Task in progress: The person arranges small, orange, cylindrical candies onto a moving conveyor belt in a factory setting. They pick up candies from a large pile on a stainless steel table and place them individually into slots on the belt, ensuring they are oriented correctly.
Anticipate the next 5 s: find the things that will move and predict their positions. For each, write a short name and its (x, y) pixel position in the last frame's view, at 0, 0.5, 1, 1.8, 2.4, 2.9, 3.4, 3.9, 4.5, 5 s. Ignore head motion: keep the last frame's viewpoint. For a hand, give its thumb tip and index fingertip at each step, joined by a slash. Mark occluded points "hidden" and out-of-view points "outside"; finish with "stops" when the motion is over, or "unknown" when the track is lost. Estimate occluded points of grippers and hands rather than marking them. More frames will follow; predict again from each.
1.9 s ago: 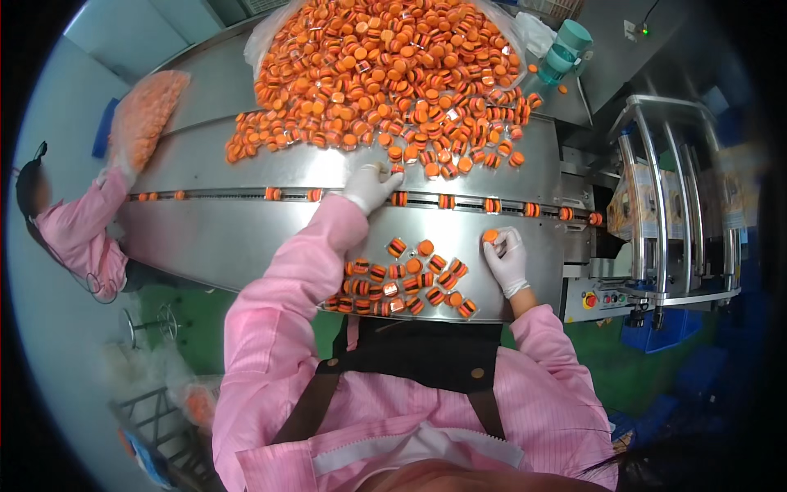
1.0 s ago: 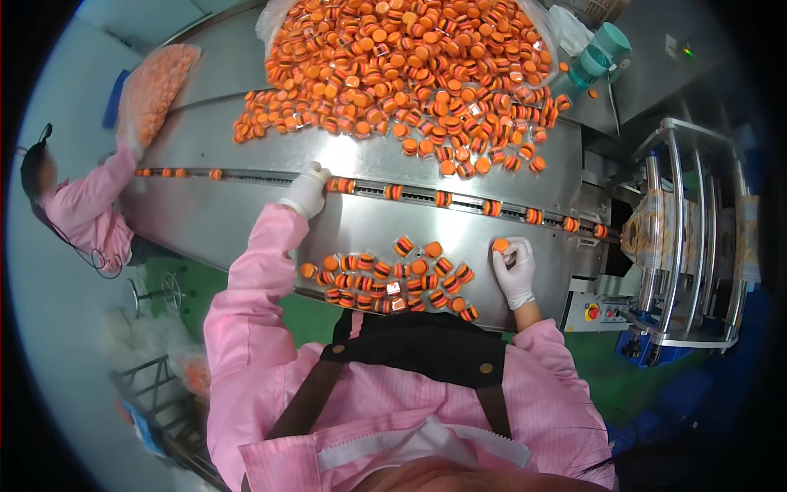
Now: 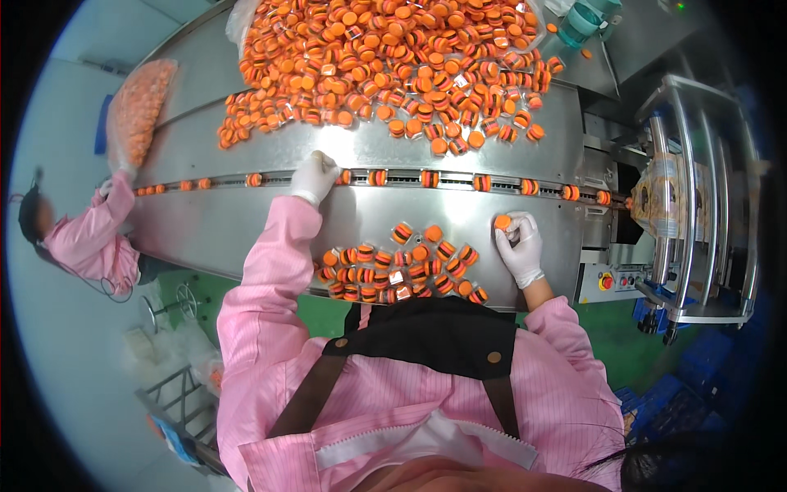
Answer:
orange burger-shaped candy: (503, 223) (503, 221) (501, 222) (501, 221) (503, 221) (500, 222) (502, 222) (501, 220) (500, 218) (490, 184)
orange burger-shaped candy: hidden hidden hidden (376, 131) (371, 141) (317, 177) hidden hidden hidden hidden
orange burger-shaped candy: hidden hidden hidden hidden hidden hidden hidden (306, 167) (287, 197) (312, 200)
left hand: (336, 165)/(330, 161) (353, 128)/(339, 127) (391, 168)/(370, 166) (363, 171)/(362, 169) (370, 148)/(366, 134) (322, 159)/(317, 144) (371, 105)/(347, 97) (297, 158)/(304, 159) (276, 194)/(284, 193) (298, 199)/(300, 197)
right hand: (499, 231)/(511, 231) (499, 230)/(511, 231) (497, 230)/(509, 232) (498, 230)/(510, 231) (500, 231)/(510, 232) (498, 231)/(509, 231) (499, 231)/(511, 232) (499, 229)/(510, 229) (497, 227)/(508, 219) (474, 228)/(474, 206)

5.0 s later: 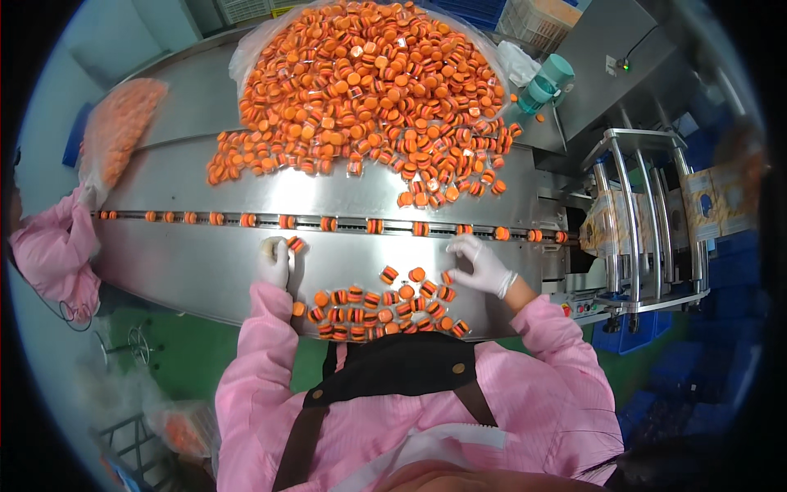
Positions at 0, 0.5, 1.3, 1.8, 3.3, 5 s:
orange burger-shaped candy: (295, 245) (296, 247) (293, 250) (293, 249) (282, 236) (284, 237)
left hand: (282, 243)/(284, 242) (300, 251)/(295, 238) (300, 249)/(295, 238) (300, 248)/(295, 236) (287, 239)/(276, 229) (287, 240)/(278, 229)
right hand: (452, 268)/(451, 250) (417, 132)/(428, 120) (408, 149)/(411, 143) (412, 213)/(403, 188) (361, 218)/(359, 212) (377, 197)/(383, 187)

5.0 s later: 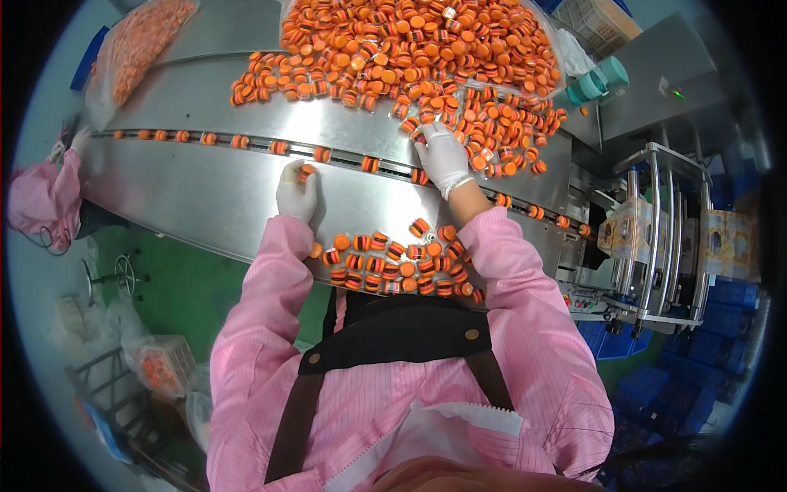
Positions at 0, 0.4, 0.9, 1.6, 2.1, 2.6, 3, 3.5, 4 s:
orange burger-shaped candy: (306, 171) (308, 171) (308, 170) (302, 170) (305, 175) (309, 174) (311, 173) (307, 152) hidden
orange burger-shaped candy: hidden hidden (417, 165) (471, 211) (497, 222) stops
left hand: (309, 174)/(301, 162) (312, 174)/(304, 162) (313, 175)/(304, 162) (306, 171)/(303, 160) (314, 174)/(305, 165) (320, 174)/(306, 164) (321, 171)/(306, 161) (315, 155)/(310, 150) (399, 125)/(389, 116)
right hand: (416, 147)/(424, 138) (417, 156)/(415, 143) (418, 174)/(414, 164) (466, 219)/(472, 203) (489, 228)/(496, 215) stops

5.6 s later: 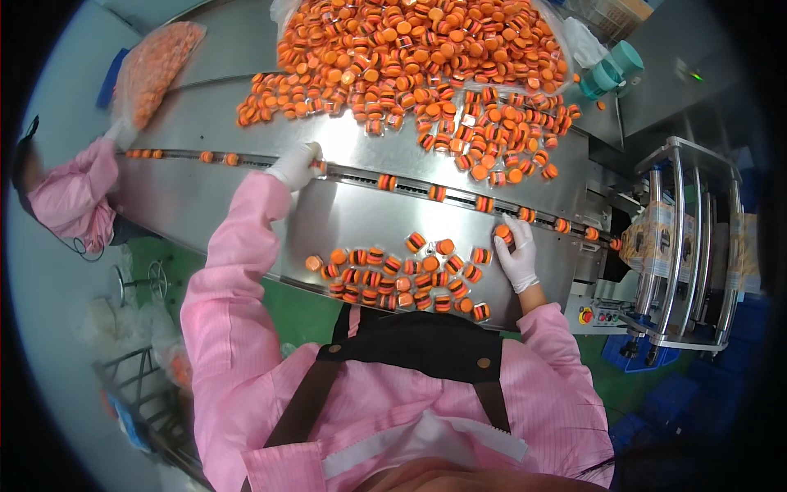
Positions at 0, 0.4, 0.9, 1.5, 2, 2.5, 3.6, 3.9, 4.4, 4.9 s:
orange burger-shaped candy: (503, 232) (466, 209) (425, 191) hidden hidden hidden hidden hidden hidden hidden
orange burger-shaped candy: (427, 141) (427, 141) (427, 145) (420, 151) (414, 218) stops
orange burger-shaped candy: hidden hidden hidden (369, 135) (363, 145) (338, 176) hidden hidden hidden hidden
orange burger-shaped candy: hidden hidden hidden hidden hidden hidden (397, 127) (409, 183) (440, 193) hidden
orange burger-shaped candy: hidden hidden hidden hidden hidden hidden hidden hidden (412, 154) (286, 152)
left hand: (317, 168)/(316, 159) (375, 146)/(364, 129) (389, 144)/(367, 129) (381, 159)/(364, 149) (367, 149)/(363, 131) (341, 182)/(338, 171) (405, 137)/(386, 126) (410, 184)/(401, 190) (418, 167)/(417, 149) (283, 146)/(287, 143)
right hand: (499, 237)/(507, 221) (459, 217)/(471, 205) (425, 159)/(433, 144) (418, 158)/(426, 148) (411, 227)/(420, 210) stops

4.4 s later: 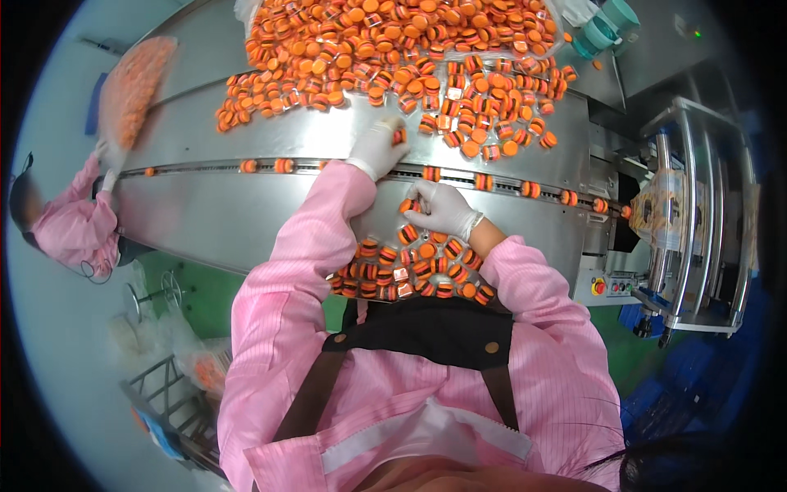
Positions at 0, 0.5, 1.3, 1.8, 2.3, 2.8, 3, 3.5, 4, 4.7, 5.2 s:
orange burger-shaped candy: (409, 207) (409, 206) (413, 205) (412, 204) (412, 205) (412, 204) (405, 197) (418, 173) hidden hidden hidden
orange burger-shaped candy: (398, 135) (270, 150) hidden hidden hidden hidden hidden hidden hidden hidden hidden
orange burger-shaped candy: hidden hidden (256, 118) (298, 171) (380, 172) (380, 172) (380, 172) hidden hidden hidden hidden
orange burger-shaped candy: hidden hidden hidden (286, 114) (286, 114) (291, 115) (287, 122) (303, 165) (303, 165) hidden hidden
left hand: (406, 148)/(403, 129) (266, 144)/(270, 141) (282, 117)/(272, 113) (315, 162)/(318, 159) (350, 150)/(345, 144) (299, 121)/(287, 112) (301, 128)/(286, 124) (387, 181)/(367, 156) (434, 128)/(416, 116) (331, 173)/(337, 167) (349, 109)/(340, 95)
right hand: (406, 216)/(416, 201) (409, 214)/(414, 198) (414, 212)/(420, 200) (411, 214)/(417, 200) (411, 214)/(417, 199) (411, 213)/(418, 198) (407, 207)/(412, 195) (423, 156)/(429, 147) (445, 128)/(447, 114) (438, 130)/(439, 123) (444, 172)/(445, 162)

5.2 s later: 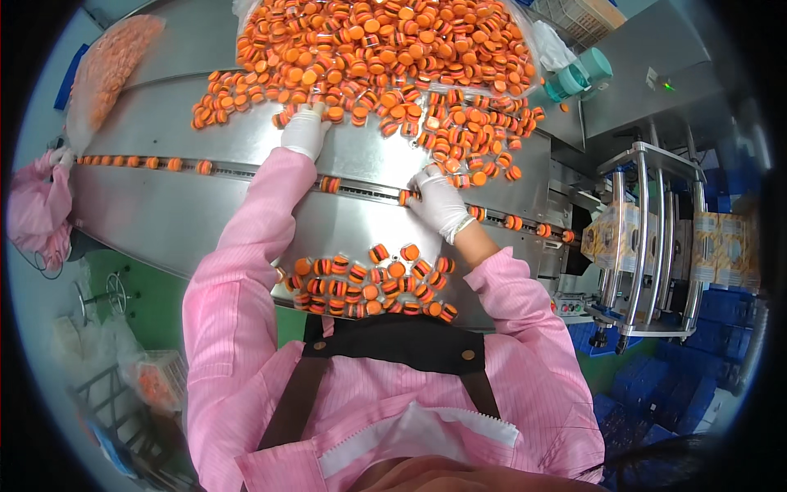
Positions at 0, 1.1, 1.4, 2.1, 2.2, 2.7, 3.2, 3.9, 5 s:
orange burger-shaped candy: hidden (401, 190) (408, 198) (469, 213) (475, 212) (516, 223) hidden hidden hidden
orange burger-shaped candy: hidden (350, 120) (325, 134) (253, 218) stops
orange burger-shaped candy: hidden hidden hidden hidden hidden hidden hidden (465, 179) (464, 233)
left hand: (328, 125)/(320, 109) (354, 125)/(348, 112) (335, 136)/(330, 123) (248, 211)/(246, 204) (251, 211)/(248, 204) (247, 218)/(246, 209) (248, 213)/(248, 206) (249, 213)/(248, 206) (241, 216)/(230, 207)
right hand: (415, 197)/(416, 187) (400, 194)/(411, 195) (402, 202)/(415, 209) (470, 216)/(488, 217) (471, 214)/(491, 213) (517, 230)/(522, 222) (436, 178)/(450, 173) (457, 196)/(466, 189) (455, 235)/(468, 230)

